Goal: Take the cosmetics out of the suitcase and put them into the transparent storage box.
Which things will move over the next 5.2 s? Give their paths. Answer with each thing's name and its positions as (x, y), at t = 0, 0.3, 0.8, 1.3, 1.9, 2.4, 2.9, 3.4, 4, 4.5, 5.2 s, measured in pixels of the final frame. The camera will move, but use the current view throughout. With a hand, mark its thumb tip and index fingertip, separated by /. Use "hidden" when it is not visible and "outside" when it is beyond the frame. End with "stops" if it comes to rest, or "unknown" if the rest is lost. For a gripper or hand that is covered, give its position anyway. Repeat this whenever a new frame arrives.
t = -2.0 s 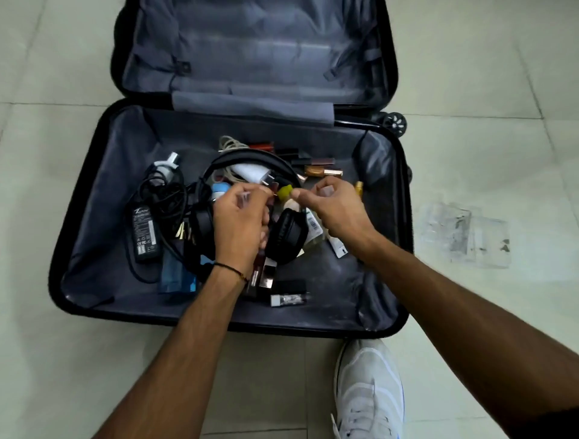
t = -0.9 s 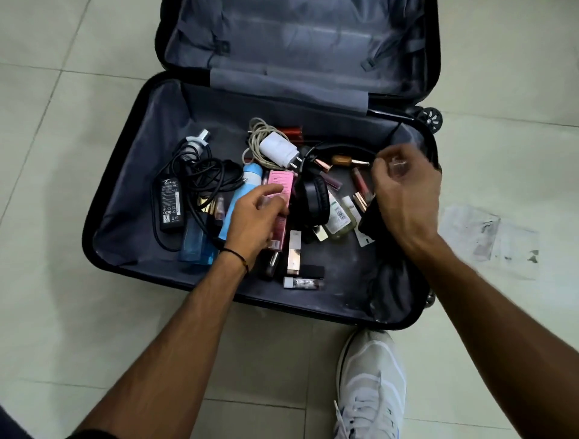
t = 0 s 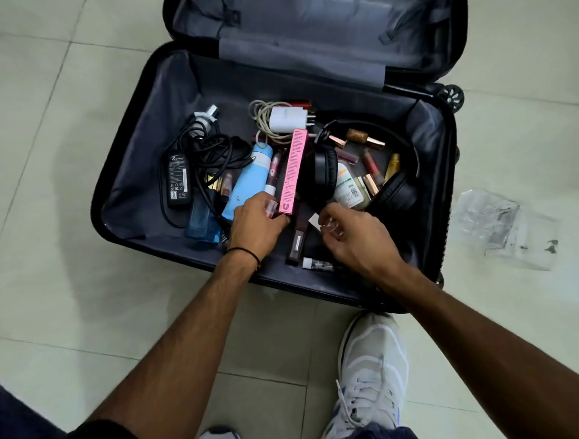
light blue tube: (248, 183) (248, 183) (248, 183) (260, 182) (264, 192) stops
transparent storage box: (505, 229) (505, 229) (505, 229) (505, 229) (505, 229) (505, 229) (505, 229) (505, 229) (505, 229) (488, 223) (503, 256)
nude mini lip gloss with white label: hidden hidden hidden hidden hidden hidden hidden (250, 173) (376, 193) hidden hidden
rectangular lipstick with silver cap: (317, 222) (322, 224) (316, 219) hidden hidden hidden hidden hidden hidden (330, 230) (330, 230)
slim white tube: hidden (270, 195) (268, 215) (267, 235) (285, 232) stops
left hand: (289, 215)/(280, 207) (294, 217)/(291, 230) (271, 208)/(270, 219) (251, 204)/(246, 196) (222, 205)/(226, 200) (224, 185)/(220, 187) (221, 178)/(218, 174) (258, 179)/(251, 186) (383, 182)/(405, 170) (507, 217)/(518, 212) (474, 255)/(478, 260)
right hand: (323, 230)/(323, 221) (328, 228)/(341, 223) (321, 223)/(323, 216) (286, 203)/(280, 187) (290, 232)/(273, 210) (289, 232)/(273, 211) (288, 230)/(273, 210) (300, 215)/(290, 208) (452, 192)/(445, 189) (546, 253)/(543, 240) (542, 288)/(526, 271)

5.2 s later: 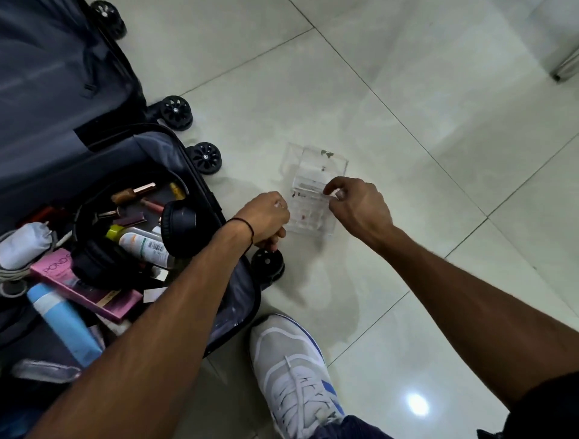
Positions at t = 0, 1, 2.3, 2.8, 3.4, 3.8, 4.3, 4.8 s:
transparent storage box: (313, 192) (330, 212) stops
pale pink mini lip gloss: hidden (361, 245) (328, 212) (316, 217) stops
bright pink mini lip gloss: hidden (349, 225) hidden hidden (361, 218) (339, 211) (333, 219) (333, 219)
nude mini lip gloss with white label: hidden (292, 222) (294, 216) (294, 218) (297, 218) (296, 218) (293, 208) (303, 217)
red mini lip gloss with green end: hidden (283, 212) (285, 217) (285, 219) (287, 219) (287, 218) (284, 212) (292, 229)
left hand: (281, 217)/(288, 217) (302, 210)/(301, 211) (304, 217)/(310, 208) (303, 220)/(310, 212) (303, 222)/(309, 213) (302, 220)/(309, 212) (298, 213)/(298, 195) (319, 227)/(303, 181)
right hand: (339, 200)/(325, 195) (365, 202)/(353, 202) (332, 200)/(341, 201) (312, 221)/(319, 213) (371, 210)/(367, 204) (343, 209)/(349, 202) (360, 222)/(349, 198) (317, 214)/(316, 218)

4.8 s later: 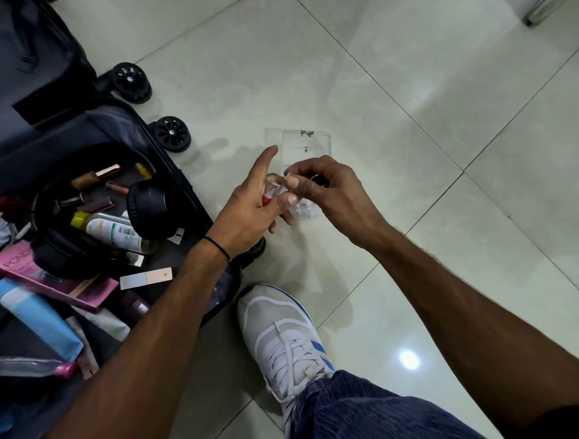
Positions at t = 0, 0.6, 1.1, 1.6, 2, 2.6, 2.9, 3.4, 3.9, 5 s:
nude mini lip gloss with white label: (277, 182) (338, 171) (356, 158) (322, 176) stops
red mini lip gloss with green end: (267, 196) (272, 198) (271, 197) (272, 197) (272, 196) (280, 195) (290, 185) (350, 163) (375, 147) (335, 180)
left hand: (294, 191)/(274, 144) (288, 202)/(289, 179) (286, 200)/(289, 178) (288, 200)/(290, 178) (288, 197)/(287, 172) (297, 196)/(267, 140) (291, 202)/(278, 152) (291, 209)/(295, 176) stops
right hand: (291, 177)/(290, 182) (359, 167)/(351, 165) (348, 174)/(352, 161) (322, 186)/(321, 170) (332, 196)/(325, 166) (292, 179)/(288, 182) (314, 169)/(308, 177) (376, 163)/(368, 167) (359, 169)/(356, 160) (333, 193)/(336, 175)

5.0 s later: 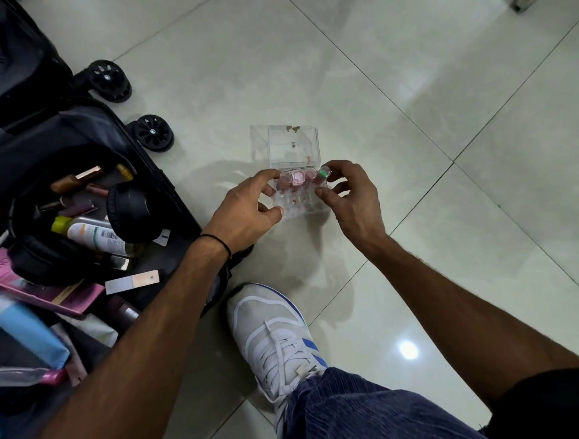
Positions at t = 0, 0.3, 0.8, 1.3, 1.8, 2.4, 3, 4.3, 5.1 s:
black headphones: (81, 215) (81, 215) (81, 215) (81, 215) (81, 215) (81, 215) (89, 219) (127, 245) (135, 254)
pink Pond's BB cream box: (45, 290) (45, 290) (45, 290) (45, 290) (1, 292) outside outside stops
light blue tube: (29, 333) (29, 333) (29, 333) (29, 333) (29, 333) (29, 333) outside outside outside
brownish pink mini lip gloss: hidden hidden hidden hidden hidden hidden (2, 306) hidden outside
left hand: (282, 207)/(281, 171) (274, 201)/(278, 169) (74, 219)/(88, 201) (13, 332)/(22, 321) (28, 370)/(20, 351) outside (45, 320)/outside (2, 278)/(6, 291) (4, 255)/(18, 272)
right hand: (321, 189)/(324, 170) (347, 198)/(349, 163) (149, 198)/(119, 179) (102, 272)/(90, 280) (46, 338)/(35, 342) outside (35, 291)/(31, 280) (92, 274)/(104, 276) (85, 220)/(117, 200)

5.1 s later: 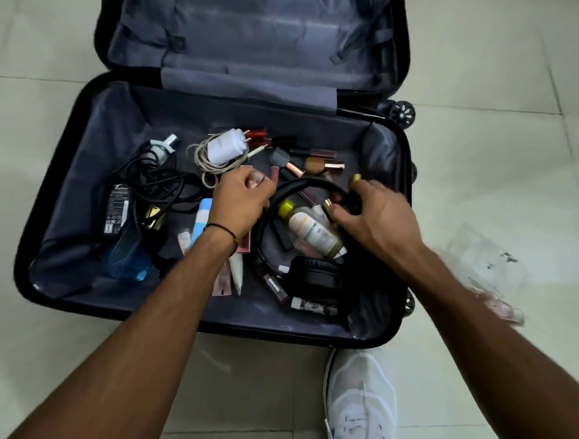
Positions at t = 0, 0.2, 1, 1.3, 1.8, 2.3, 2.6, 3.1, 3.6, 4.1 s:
black headphones: (312, 240) (292, 262) (283, 261) (281, 260) (283, 260) (291, 263) (295, 262) (295, 257) (319, 196) (315, 203)
brownish pink mini lip gloss: (255, 179) (274, 179) (257, 187) (253, 197) (254, 202) (264, 201) (260, 200) (225, 208) (232, 212) (244, 235)
pink lip gloss with black cap: hidden hidden hidden hidden (338, 194) (353, 194) hidden hidden hidden hidden
left hand: (270, 182)/(260, 196) (284, 182)/(281, 181) (269, 189)/(261, 195) (266, 199)/(266, 194) (268, 201)/(271, 193) (284, 203)/(288, 193) (281, 202)/(287, 194) (239, 204)/(239, 211) (236, 215)/(228, 195) (248, 236)/(251, 224)
right hand: (331, 202)/(353, 203) (317, 222)/(337, 227) (346, 226)/(357, 207) (350, 242)/(345, 215) (341, 196)/(338, 175) (341, 182)/(337, 187) (330, 174)/(332, 169) (316, 203)/(301, 185) (354, 162)/(360, 147) (308, 250)/(304, 254)

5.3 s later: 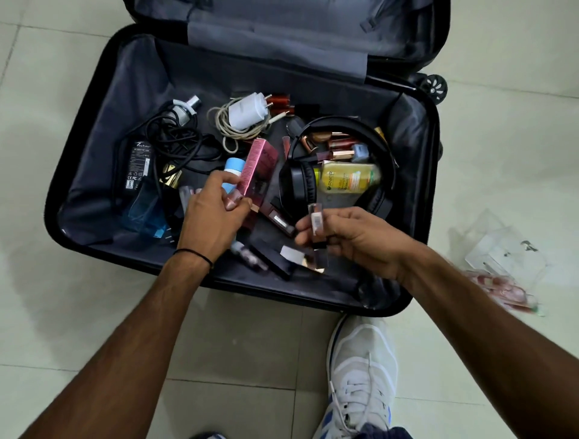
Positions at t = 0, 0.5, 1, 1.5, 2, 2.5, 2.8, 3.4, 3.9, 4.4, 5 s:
black headphones: (338, 170) (338, 170) (338, 170) (338, 170) (338, 170) (338, 170) (338, 170) (340, 221) stops
brownish pink mini lip gloss: (233, 199) (234, 200) (232, 205) (181, 194) (223, 233) (197, 203) (234, 170) (242, 103) (224, 155) (230, 164) (217, 105)
brown lip gloss with gold cap: (318, 235) (316, 231) (321, 240) (325, 248) (329, 256) (329, 256) (329, 256) (329, 256) hidden hidden hidden
small clear bottle with white cap: (248, 255) (248, 255) (248, 255) (231, 249) (274, 212) (247, 166) (287, 105) (304, 148) (317, 133) (307, 142) (299, 133)
white charger with coiled cable: (247, 111) (247, 111) (247, 111) (247, 111) (247, 111) (247, 111) (247, 111) (252, 110) (235, 171) (244, 174) (223, 124)
left hand: (246, 200)/(239, 182) (241, 202)/(233, 192) (247, 213)/(244, 207) (193, 192)/(191, 205) (238, 244)/(223, 250) (211, 202)/(209, 212) (243, 171)/(240, 164) (265, 128)/(239, 104) (234, 188)/(223, 165) (251, 188)/(238, 170) (241, 112)/(220, 113)
right hand: (313, 230)/(299, 232) (318, 243)/(323, 239) (282, 229)/(272, 215) (233, 242)/(235, 235) (257, 195)/(250, 208) (221, 154)/(227, 166) (267, 102)/(274, 112) (289, 155)/(302, 158) (305, 147)/(307, 151) (294, 148)/(303, 156) (293, 141)/(296, 133)

